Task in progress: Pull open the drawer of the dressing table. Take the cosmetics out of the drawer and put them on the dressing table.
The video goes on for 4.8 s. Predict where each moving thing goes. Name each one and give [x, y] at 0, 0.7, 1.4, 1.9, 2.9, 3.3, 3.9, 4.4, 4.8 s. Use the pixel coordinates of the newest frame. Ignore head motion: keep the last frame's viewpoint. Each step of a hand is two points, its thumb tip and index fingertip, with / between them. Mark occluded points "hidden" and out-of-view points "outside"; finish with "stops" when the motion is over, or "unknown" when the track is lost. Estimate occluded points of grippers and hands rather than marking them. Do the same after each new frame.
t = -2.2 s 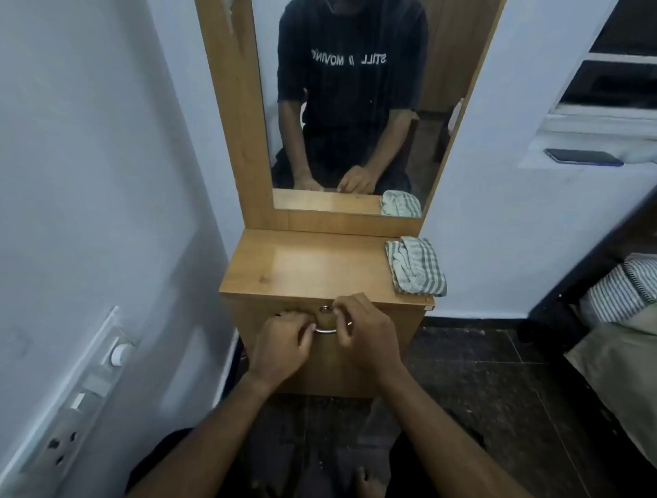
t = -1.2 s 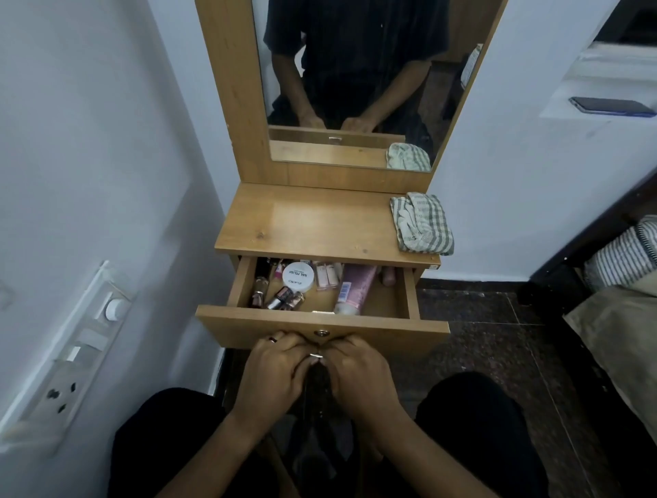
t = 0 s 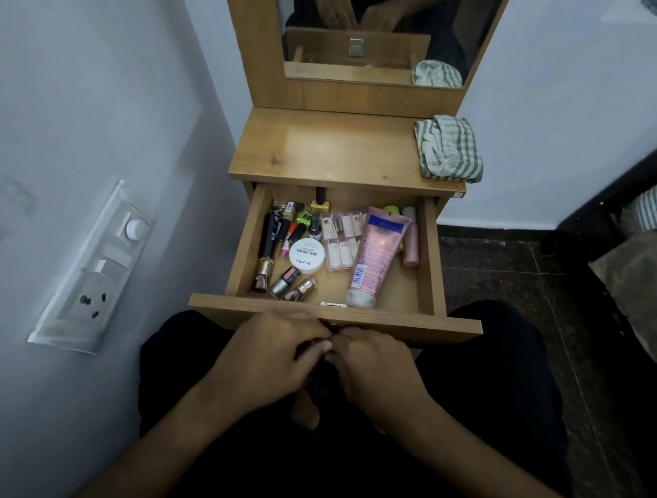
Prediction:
nail polish with rose-gold cap: [300, 291] [302, 284] [300, 121] [259, 104] [266, 99] stops
glitter nail polish with dark cap and pink label: [284, 282] [288, 268] [292, 255] [289, 243] [252, 99] [257, 101] [258, 108] stops
black-capped nail polish with blue-white label: [315, 228] [315, 228] [315, 228] [315, 228] [315, 228] [315, 228] [317, 226] [322, 184] [291, 97]
left hand: [326, 343]/[329, 341] [296, 279]/[290, 265] [297, 261]/[297, 247] [292, 246]/[291, 233] [266, 112]/[252, 98] [267, 110]/[254, 102] [254, 128]/[243, 119] [293, 193]/[295, 197] [296, 229]/[297, 230]
right hand: [324, 361]/[331, 359] [306, 284]/[296, 284] [299, 137]/[303, 118] [257, 115]/[262, 111] [284, 154]/[288, 129] [286, 153]/[289, 131] [315, 228]/[307, 206] [323, 179]/[323, 169] [291, 92]/[288, 78]

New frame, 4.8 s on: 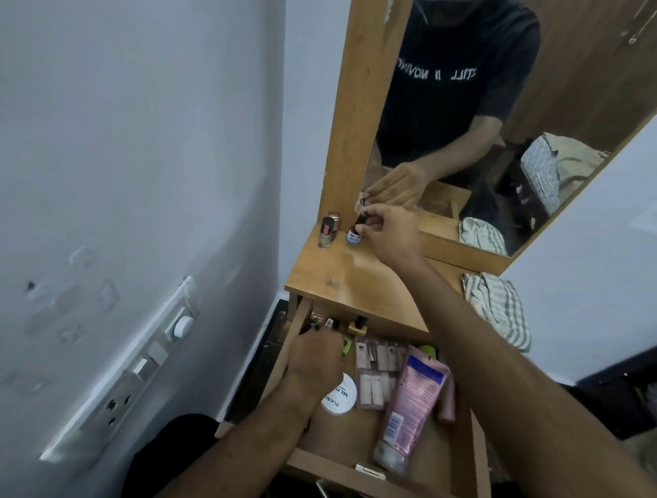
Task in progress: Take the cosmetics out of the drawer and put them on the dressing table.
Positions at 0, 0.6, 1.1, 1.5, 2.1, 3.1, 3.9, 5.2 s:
black-capped nail polish with green label: [346, 346] [348, 320] [351, 295] [353, 273] [352, 234] [344, 239] stops
yellow nail polish with black cap: [358, 327] [358, 327] [358, 327] [358, 327] [358, 327] [358, 327] [349, 334] [336, 241]
left hand: [332, 352]/[332, 353] [336, 344]/[335, 347] [347, 339]/[341, 346] [358, 262]/[348, 270] [356, 230]/[352, 219] [328, 315]/[332, 305] [340, 343]/[333, 335] [333, 339]/[336, 336]
right hand: [359, 228]/[359, 216] [342, 227]/[350, 212] [396, 297]/[391, 290] [362, 354]/[361, 359] [372, 360]/[364, 362] [374, 341]/[377, 322] [350, 338]/[350, 328] [378, 248]/[384, 250]

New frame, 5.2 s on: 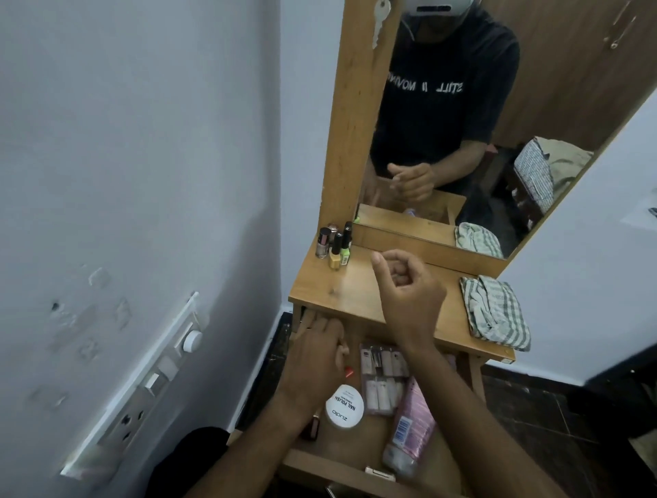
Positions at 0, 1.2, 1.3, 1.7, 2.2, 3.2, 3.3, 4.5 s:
clear box of artificial nails: [384, 379] [384, 379] [384, 379] [384, 379] [395, 377] [398, 315] [405, 298] [383, 276]
left hand: [339, 347]/[341, 344] [328, 256]/[312, 256] [321, 274]/[311, 274] [349, 364]/[344, 362] [381, 360]/[371, 368] [357, 284]/[352, 279] [371, 270]/[365, 264] [375, 294]/[378, 278]
right hand: [377, 256]/[384, 258] [365, 372]/[366, 368] [363, 384]/[364, 373] [384, 382]/[377, 373] [384, 381]/[390, 370] [404, 367]/[429, 298] [406, 338]/[433, 281] [378, 346]/[388, 325]

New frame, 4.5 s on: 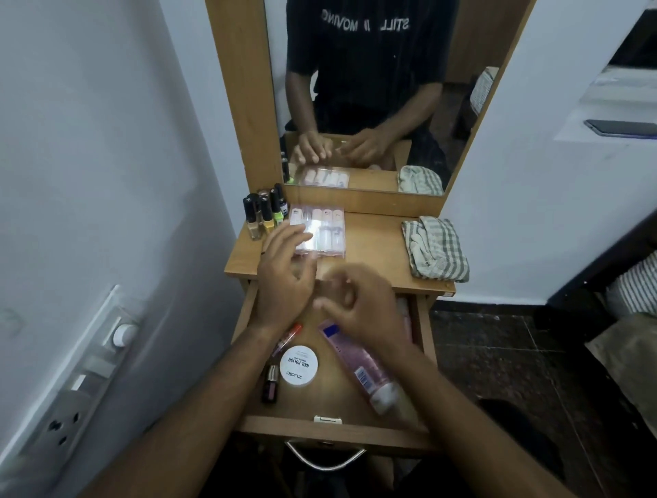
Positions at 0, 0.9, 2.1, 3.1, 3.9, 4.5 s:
pink lotion tube: [359, 365] [354, 359] [363, 234] [366, 247] stops
round white jar: [298, 366] [298, 366] hidden [309, 227] stops
lime green bottle: [388, 324] [388, 324] [388, 324] [388, 324] [375, 310] [340, 333]
left hand: [308, 254]/[309, 236] [309, 319]/[315, 326] [333, 371]/[326, 349] [324, 233]/[311, 211] [333, 304]/[333, 287] [348, 318]/[344, 309]
right hand: [316, 303]/[323, 282] [342, 359]/[355, 331] [350, 240]/[372, 228] [370, 301]/[371, 297] [375, 309]/[382, 308] [342, 329]/[346, 317]

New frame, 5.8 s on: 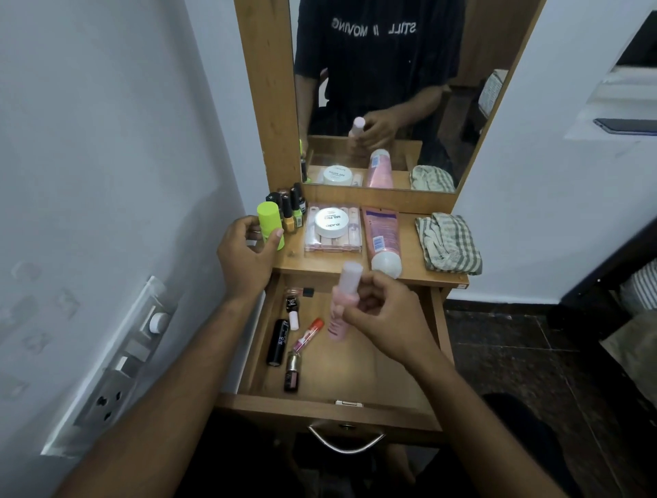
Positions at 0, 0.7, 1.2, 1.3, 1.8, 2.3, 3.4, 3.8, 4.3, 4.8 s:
pink spray bottle: [345, 300] [293, 220] [291, 215] stops
red and pink lip balm: [307, 336] [307, 336] [307, 336] [307, 336] [315, 335] [332, 318] [300, 240] stops
black lipstick tube: [277, 342] hidden hidden hidden hidden hidden [314, 301] [308, 299] [272, 243] [282, 236]
left hand: [280, 229]/[261, 221] [259, 271]/[246, 259] [272, 281]/[270, 270] [272, 281]/[270, 270] [303, 308]/[305, 310] [298, 313]/[305, 312] [310, 314]/[314, 304] [312, 315]/[309, 291] [283, 260]/[269, 245] [288, 254]/[277, 247]
right hand: [339, 310]/[346, 284] [296, 217]/[301, 216] [289, 224]/[303, 204] [289, 219]/[310, 192] [327, 344]/[315, 336] [336, 335]/[336, 322] [295, 247]/[303, 236] [310, 248]/[330, 221] [340, 327]/[344, 311] [337, 348]/[340, 334]

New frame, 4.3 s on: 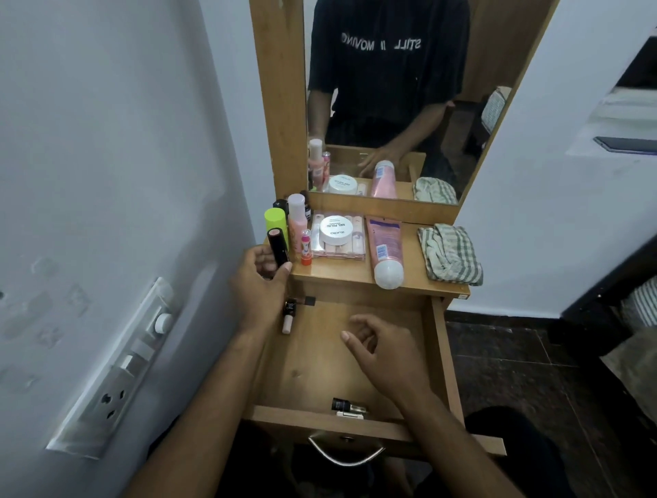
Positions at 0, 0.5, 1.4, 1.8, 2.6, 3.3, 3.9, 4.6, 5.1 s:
dark nail polish with gold cap: [349, 407] [349, 407] [343, 404] [335, 344] [336, 251] stops
dark nail polish with white cap: [288, 316] [288, 316] hidden hidden hidden hidden [363, 247] [361, 256] [361, 256]
left hand: [289, 265]/[275, 251] [293, 260]/[283, 253] [308, 311]/[306, 314] [293, 319]/[297, 308] [297, 333]/[295, 324] [310, 313]/[310, 318] [369, 241]/[360, 242] [328, 265]/[326, 272] [308, 300]/[312, 303]
right hand: [343, 333]/[347, 318] [339, 354]/[342, 340] [353, 402]/[347, 400] [344, 347]/[341, 342] [335, 254]/[332, 234] [356, 249]/[370, 218] [360, 359]/[361, 344] [367, 353]/[366, 338] [368, 352]/[369, 341]

